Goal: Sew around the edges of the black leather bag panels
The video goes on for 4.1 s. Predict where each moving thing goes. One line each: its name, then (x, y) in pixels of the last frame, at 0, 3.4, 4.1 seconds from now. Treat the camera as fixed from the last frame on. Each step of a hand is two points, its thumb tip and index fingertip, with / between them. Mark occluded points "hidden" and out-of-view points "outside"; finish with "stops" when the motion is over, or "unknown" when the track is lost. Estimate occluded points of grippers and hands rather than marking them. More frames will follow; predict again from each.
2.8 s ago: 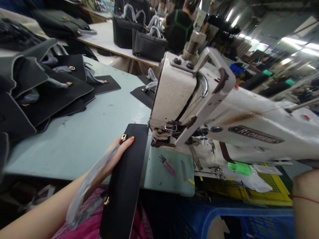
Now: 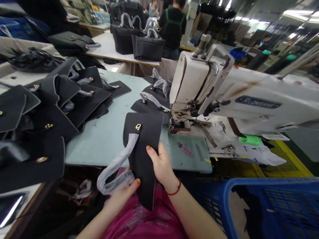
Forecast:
black leather bag panel with wrapped handle: (144, 154) (172, 211) (155, 193)
right hand: (148, 147)/(147, 136) (212, 163)/(202, 168) (166, 171)/(159, 170)

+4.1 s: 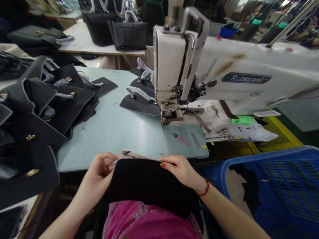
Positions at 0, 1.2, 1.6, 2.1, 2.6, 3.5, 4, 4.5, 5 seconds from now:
black leather bag panel with wrapped handle: (150, 186) (151, 195) (153, 199) (151, 196) (148, 197) (144, 197) (140, 193) (138, 190) (140, 192)
left hand: (124, 168)/(115, 160) (124, 173)/(123, 166) (128, 172)/(127, 165) (131, 174)/(132, 166) (131, 176)/(132, 165) (134, 181)/(137, 176) (132, 176)/(136, 181) (135, 176)/(138, 183) (138, 178)/(142, 182)
right hand: (161, 163)/(155, 163) (161, 174)/(155, 173) (156, 175)/(150, 174) (158, 171)/(153, 176) (153, 169)/(151, 177) (147, 171)/(147, 179) (146, 170)/(137, 173) (140, 169)/(130, 171) (142, 166)/(142, 176)

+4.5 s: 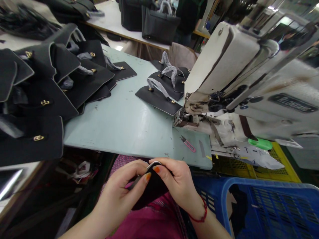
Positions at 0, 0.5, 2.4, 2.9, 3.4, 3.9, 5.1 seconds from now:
black leather bag panel with wrapped handle: (151, 188) (150, 190) (138, 147) (170, 103) (168, 111) (168, 113) (167, 109)
left hand: (148, 173)/(151, 181) (149, 175)/(152, 180) (129, 171)/(133, 166) (167, 116)/(165, 118) (169, 110)/(168, 111) (171, 111)/(168, 112) (172, 115)/(170, 114)
right hand: (155, 167)/(145, 167) (156, 163)/(153, 174) (154, 163)/(144, 161) (175, 128)/(172, 137) (181, 119)/(173, 128) (180, 120)/(174, 128) (179, 117)/(170, 126)

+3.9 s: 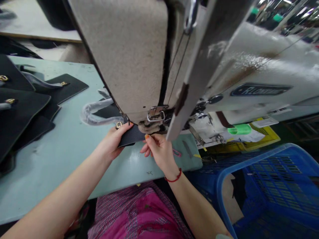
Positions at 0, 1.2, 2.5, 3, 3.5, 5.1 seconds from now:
black leather bag panel with wrapped handle: (129, 131) (124, 127) (109, 131) (107, 148) (104, 150) (104, 150)
left hand: (134, 124)/(135, 124) (136, 130)/(135, 129) (139, 140)/(138, 138) unknown
right hand: (146, 134)/(144, 145) (144, 132)/(137, 146) (146, 134)/(145, 148) (152, 134)/(155, 151) (170, 149)/(170, 147) (164, 147)/(160, 143)

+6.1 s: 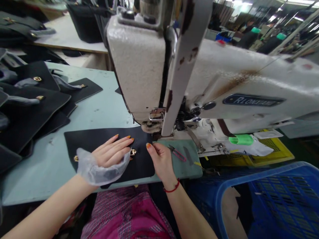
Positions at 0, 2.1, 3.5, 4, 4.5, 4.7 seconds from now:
black leather bag panel with wrapped handle: (110, 153) (109, 148) (105, 144) (114, 142) (120, 138) (119, 136)
left hand: (123, 154)/(131, 150) (125, 141)/(129, 134) (129, 133)/(127, 132) unknown
right hand: (148, 145)/(155, 157) (146, 155)/(145, 163) (148, 145)/(146, 158) (146, 136)/(146, 148) stops

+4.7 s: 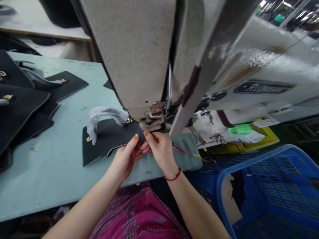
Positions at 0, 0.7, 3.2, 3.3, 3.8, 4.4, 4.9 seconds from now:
black leather bag panel with wrapped handle: (114, 137) (112, 138) (117, 153) (122, 164) (121, 171) (139, 158) (142, 183)
left hand: (141, 140)/(141, 147) (144, 136)/(141, 144) (138, 159)/(139, 157) (129, 143)/(129, 138) unknown
right hand: (144, 132)/(144, 146) (145, 137)/(145, 145) (153, 144)/(146, 151) (148, 141)/(144, 152) (140, 138)/(148, 151) (149, 150)/(160, 158) (147, 167)/(146, 166)

